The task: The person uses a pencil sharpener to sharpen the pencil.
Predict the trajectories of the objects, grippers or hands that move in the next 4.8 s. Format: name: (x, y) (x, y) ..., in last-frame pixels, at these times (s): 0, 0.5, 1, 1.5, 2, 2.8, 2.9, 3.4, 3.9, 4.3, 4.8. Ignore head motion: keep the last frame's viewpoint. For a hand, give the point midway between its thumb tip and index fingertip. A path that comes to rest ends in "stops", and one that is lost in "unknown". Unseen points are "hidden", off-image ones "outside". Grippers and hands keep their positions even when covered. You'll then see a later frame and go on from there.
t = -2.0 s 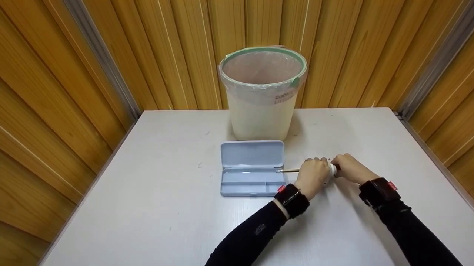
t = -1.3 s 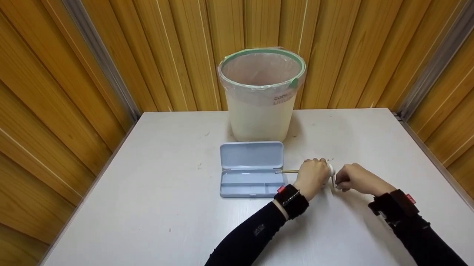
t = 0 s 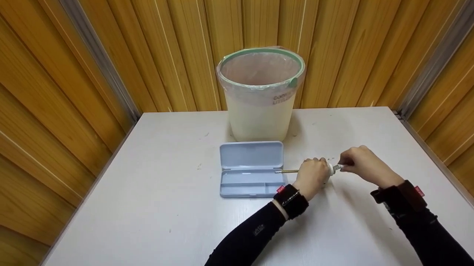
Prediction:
right hand: (345, 172) (340, 164) (337, 159) (333, 161) (332, 166) (334, 183) (333, 185) (341, 192) (343, 185) (343, 172) (337, 158)

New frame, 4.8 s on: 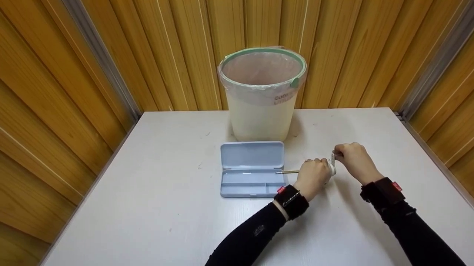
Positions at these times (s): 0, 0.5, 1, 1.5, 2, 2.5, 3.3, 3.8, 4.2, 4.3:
right hand: (338, 159) (334, 165) (335, 181) (338, 190) (343, 191) (344, 185) (344, 173) (341, 160) (337, 158) (336, 160)

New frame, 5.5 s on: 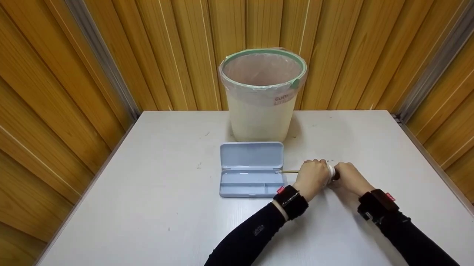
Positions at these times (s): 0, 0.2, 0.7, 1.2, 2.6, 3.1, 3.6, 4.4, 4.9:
white hand-crank pencil sharpener: (324, 174) (324, 174) (325, 175) (319, 175) (315, 175) stops
wooden pencil: (294, 172) (294, 172) (294, 172) hidden (291, 170) (276, 168) (271, 160) (249, 169) (246, 178)
left hand: (325, 174) (325, 173) (324, 171) (313, 168) (297, 175) (275, 169) (271, 166) (250, 173) (249, 180)
right hand: (334, 187) (333, 186) (331, 184) (326, 172) (316, 174) stops

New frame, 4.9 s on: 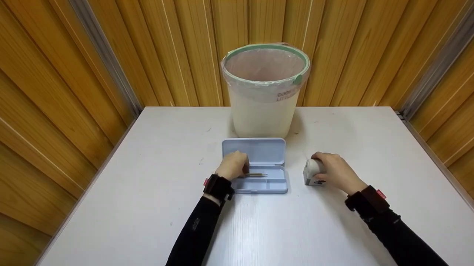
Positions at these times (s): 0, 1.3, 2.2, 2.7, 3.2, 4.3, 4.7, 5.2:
white hand-crank pencil sharpener: (315, 171) (311, 166) (302, 169) (301, 169) (300, 171) (292, 165) (290, 163) (288, 161)
clear plastic shavings drawer: (313, 180) (306, 174) (294, 173) hidden hidden (295, 176) (296, 172) (296, 171)
left hand: (250, 176) (296, 168) (303, 173) (301, 170) (297, 171) (293, 170) (290, 169) (290, 168)
right hand: (318, 171) (316, 164) (311, 161) (304, 165) (305, 174) (294, 164) (298, 165) (298, 170)

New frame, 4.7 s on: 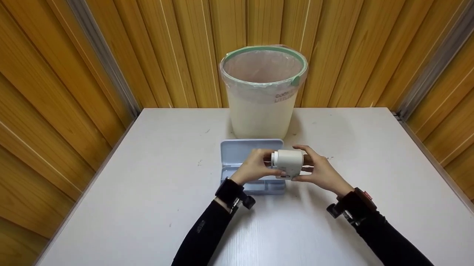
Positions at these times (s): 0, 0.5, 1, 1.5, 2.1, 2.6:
white hand-crank pencil sharpener: (288, 163) (287, 162) (286, 161) (285, 161) (269, 154) (269, 152)
clear plastic shavings drawer: (294, 173) (294, 172) (293, 171) (293, 171) (304, 165) (305, 146)
left hand: (289, 170) (288, 169) (287, 168) (286, 168) (270, 160) (269, 159)
right hand: (297, 166) (297, 170) (296, 170) (296, 170) (312, 167) (314, 149)

